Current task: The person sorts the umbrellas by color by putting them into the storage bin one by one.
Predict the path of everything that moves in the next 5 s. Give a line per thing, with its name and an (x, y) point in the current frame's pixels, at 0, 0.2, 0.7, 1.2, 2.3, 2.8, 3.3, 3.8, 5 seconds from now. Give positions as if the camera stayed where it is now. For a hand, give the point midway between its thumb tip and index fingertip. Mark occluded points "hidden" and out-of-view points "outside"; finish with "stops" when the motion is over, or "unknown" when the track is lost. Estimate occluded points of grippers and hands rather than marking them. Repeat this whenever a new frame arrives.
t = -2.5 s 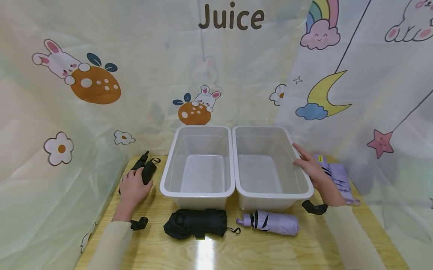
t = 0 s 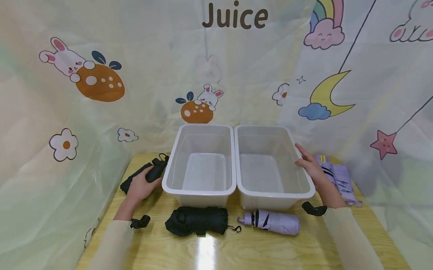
small black folded umbrella: (150, 177) (150, 173) (146, 156) (162, 140) (208, 138) (210, 144) (211, 149) (212, 151) (208, 157)
left hand: (157, 173) (157, 168) (154, 153) (171, 140) (215, 141) (215, 148) (215, 152) (216, 155) (204, 132)

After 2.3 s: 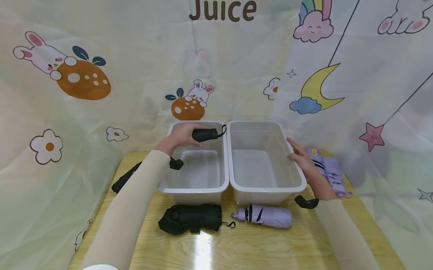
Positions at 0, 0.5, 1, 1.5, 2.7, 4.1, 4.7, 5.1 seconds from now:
small black folded umbrella: (200, 135) (202, 141) (203, 146) (204, 148) (199, 155) stops
left hand: (207, 138) (207, 145) (208, 149) (208, 152) (195, 129) (134, 174) stops

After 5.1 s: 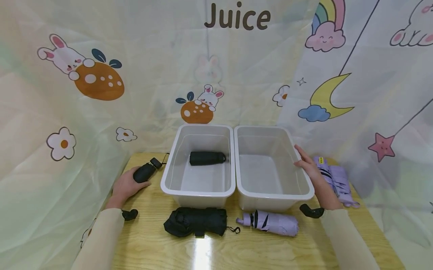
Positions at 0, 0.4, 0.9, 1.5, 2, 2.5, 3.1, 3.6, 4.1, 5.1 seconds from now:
black folded umbrella with square handle: (142, 174) (142, 170) (148, 152) (163, 139) (189, 139) (199, 142) (208, 148) (207, 154) (209, 160) (206, 167)
left hand: (145, 175) (145, 170) (151, 154) (168, 141) (193, 141) (203, 146) (212, 150) (212, 157) (211, 162) (210, 167)

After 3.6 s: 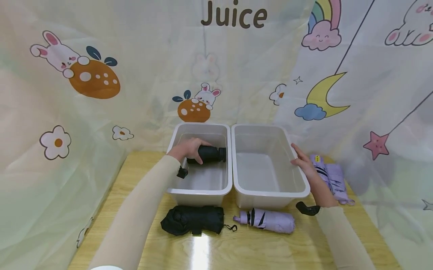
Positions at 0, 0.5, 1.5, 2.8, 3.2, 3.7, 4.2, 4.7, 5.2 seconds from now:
black folded umbrella with square handle: (204, 153) (205, 159) (203, 166) stops
bulky black folded umbrella: (193, 220) (193, 220) (193, 220) (193, 220) (193, 220) (193, 221) (193, 222) (191, 224) (167, 227)
left hand: (209, 156) (208, 161) (207, 165) (183, 138) (167, 184) (197, 228) (208, 225) (200, 230) (175, 231)

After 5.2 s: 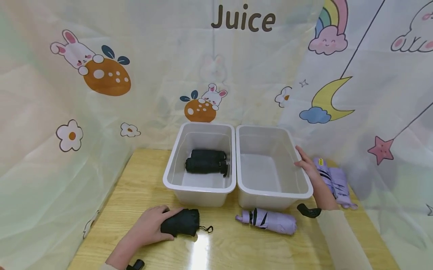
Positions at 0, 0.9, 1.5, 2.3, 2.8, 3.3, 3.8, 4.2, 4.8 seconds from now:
bulky black folded umbrella: (171, 223) (138, 205) (143, 186) (146, 171) (140, 142) (174, 123) (201, 130) (207, 138) (208, 147)
left hand: (179, 227) (145, 203) (152, 181) (153, 167) (148, 141) (183, 123) (210, 131) (215, 140) (214, 147)

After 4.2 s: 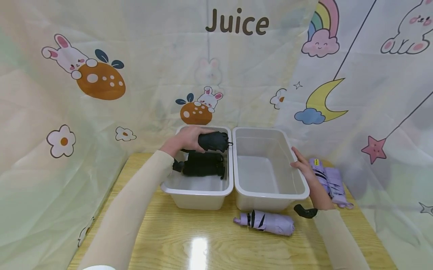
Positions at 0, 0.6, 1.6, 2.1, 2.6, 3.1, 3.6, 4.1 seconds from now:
bulky black folded umbrella: (204, 141) (205, 149) (205, 155) stops
left hand: (211, 142) (211, 149) (210, 157) (209, 142) (177, 132) (170, 157) stops
right hand: (296, 155) (295, 155) (296, 155) (296, 155) (294, 154) (296, 154) (299, 152) (320, 165)

